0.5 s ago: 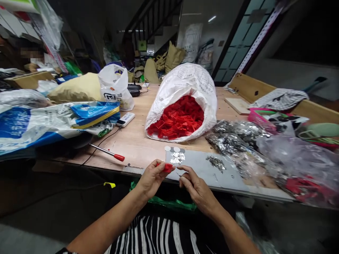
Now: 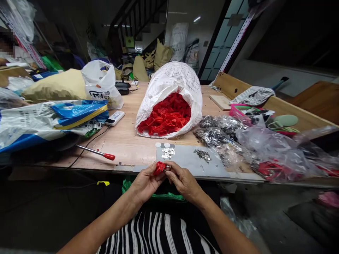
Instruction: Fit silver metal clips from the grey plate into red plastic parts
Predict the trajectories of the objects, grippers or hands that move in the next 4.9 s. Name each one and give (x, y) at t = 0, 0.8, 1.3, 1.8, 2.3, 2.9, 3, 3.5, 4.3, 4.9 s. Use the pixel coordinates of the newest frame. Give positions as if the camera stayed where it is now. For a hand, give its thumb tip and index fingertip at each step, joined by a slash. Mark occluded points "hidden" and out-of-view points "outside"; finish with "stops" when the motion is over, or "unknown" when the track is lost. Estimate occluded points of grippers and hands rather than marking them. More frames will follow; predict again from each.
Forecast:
red plastic part: (160, 168) (162, 176) hidden hidden hidden hidden hidden hidden hidden hidden
red plastic part: hidden hidden hidden (163, 137) (157, 176) (158, 177) (158, 177) (161, 173) (163, 175) (163, 176)
small yellow-handled screwdriver: (169, 169) (168, 175) (170, 176) (171, 177) (173, 178) (191, 170) (193, 169) (204, 163) (174, 174) (176, 171)
left hand: (157, 162)/(161, 163) (159, 173)/(158, 177) (160, 190)/(161, 182) (161, 184)/(162, 179) (160, 180)/(161, 173) (161, 181)/(158, 174) (161, 182)/(157, 175) (162, 178)/(160, 168) (166, 178)/(165, 170) (165, 179)/(165, 170)
right hand: (167, 172)/(162, 163) (162, 181)/(163, 176) (160, 148)/(158, 140) (160, 145)/(160, 140) (166, 181)/(159, 175) (213, 161)/(211, 160) (213, 161)/(211, 161) (200, 162)/(199, 162) (170, 175)/(167, 175) (169, 173)/(173, 174)

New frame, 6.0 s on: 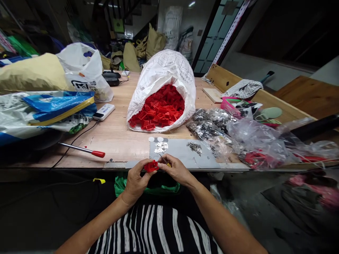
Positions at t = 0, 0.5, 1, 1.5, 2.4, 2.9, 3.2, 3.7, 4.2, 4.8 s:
red plastic part: (151, 167) (156, 176) (155, 170) (148, 164) (148, 163) (151, 164) (151, 165) (151, 163) (154, 159) (154, 159)
left hand: (154, 170)/(153, 161) (158, 180)/(158, 170) (156, 174)/(152, 165) (151, 167)/(147, 159) (151, 164)/(149, 151) (151, 165)/(150, 151) (152, 166)/(152, 153) (156, 168)/(152, 155) (156, 164)/(159, 154) (156, 164)/(159, 154)
right hand: (158, 164)/(159, 164) (160, 173)/(162, 169) (162, 171)/(161, 165) (160, 148)/(160, 148) (158, 164)/(155, 164) (158, 165)/(157, 166) (158, 171)/(156, 171) (167, 163)/(161, 159) (164, 164)/(160, 163) (164, 164)/(161, 164)

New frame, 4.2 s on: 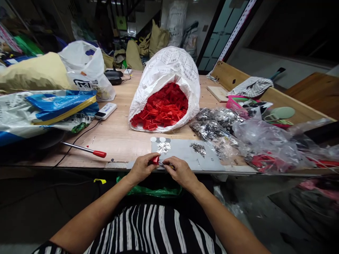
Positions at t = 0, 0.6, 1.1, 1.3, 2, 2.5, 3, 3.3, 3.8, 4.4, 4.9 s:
red plastic part: (155, 160) (155, 160) (154, 161) (150, 161) (156, 168) hidden hidden hidden hidden hidden hidden
red plastic part: hidden hidden hidden hidden hidden hidden hidden (148, 148) (152, 169) stops
small yellow-handled screwdriver: (165, 165) (163, 165) (162, 166) (168, 165) (166, 169) hidden hidden hidden hidden (207, 153) (208, 156)
left hand: (158, 166)/(161, 155) (158, 165)/(161, 155) (158, 166)/(160, 157) (156, 164)/(154, 157) (153, 163)/(155, 164) (155, 187)/(156, 179) (157, 185)/(159, 179) (147, 163)/(142, 152) (152, 167)/(153, 164) (154, 171)/(152, 161) (154, 172)/(151, 161)
right hand: (166, 165)/(162, 164) (166, 165)/(162, 165) (164, 166)/(160, 165) (168, 168)/(163, 165) (163, 169)/(157, 166) (163, 147)/(161, 143) (158, 135)/(153, 134) (154, 157)/(147, 154) (198, 159)/(195, 156) (207, 155)/(205, 155) (211, 158)/(207, 155)

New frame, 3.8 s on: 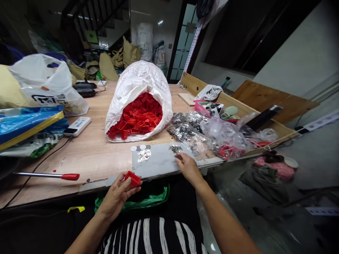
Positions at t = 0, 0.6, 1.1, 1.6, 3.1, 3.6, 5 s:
red plastic part: (132, 179) (132, 182) (132, 182) (132, 182) (135, 178) (137, 180) (140, 189)
small yellow-handled screwdriver: hidden (183, 152) (185, 154) (185, 155) (149, 173) (148, 170) (151, 177)
left hand: (132, 177)/(134, 173) (135, 181)/(133, 171) (135, 181)/(133, 171) (134, 181)/(131, 172) (141, 183)/(137, 170) (134, 175)/(140, 164) (140, 179)/(145, 171)
right hand: (176, 159)/(174, 157) (183, 154)/(182, 154) (187, 156)/(184, 154) (186, 156)/(185, 156) (147, 174)/(144, 176) (146, 172)/(142, 172) (143, 184)/(148, 180)

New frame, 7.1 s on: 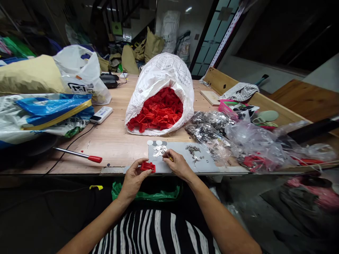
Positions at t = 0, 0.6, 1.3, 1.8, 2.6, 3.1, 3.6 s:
red plastic part: (148, 167) (152, 168) (154, 170) (153, 164) (153, 165) (150, 167) (152, 173)
small yellow-handled screwdriver: (169, 157) (164, 172) (167, 166) (162, 169) (162, 169) (164, 173) (163, 175)
left hand: (151, 169)/(148, 160) (153, 170)/(152, 157) (155, 172)/(154, 159) (155, 169)/(157, 158) (156, 169)/(157, 160) (154, 171)/(153, 161) (148, 166)/(151, 167)
right hand: (164, 159)/(164, 158) (160, 173)/(155, 175) (165, 170)/(160, 165) (164, 170)/(161, 168) (161, 169)/(158, 168) (166, 175)/(159, 165) (161, 178)/(154, 166)

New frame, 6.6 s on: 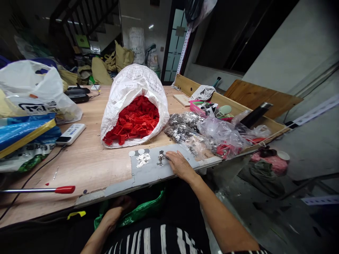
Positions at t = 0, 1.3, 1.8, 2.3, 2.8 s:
left hand: (132, 200)/(131, 201) (130, 200)/(131, 194) (131, 199)/(131, 193) (134, 198)/(134, 190) (135, 194)/(135, 188)
right hand: (170, 161)/(163, 156) (166, 150)/(165, 150) (168, 151)/(165, 146) (167, 149)/(167, 149) (164, 152)/(165, 150)

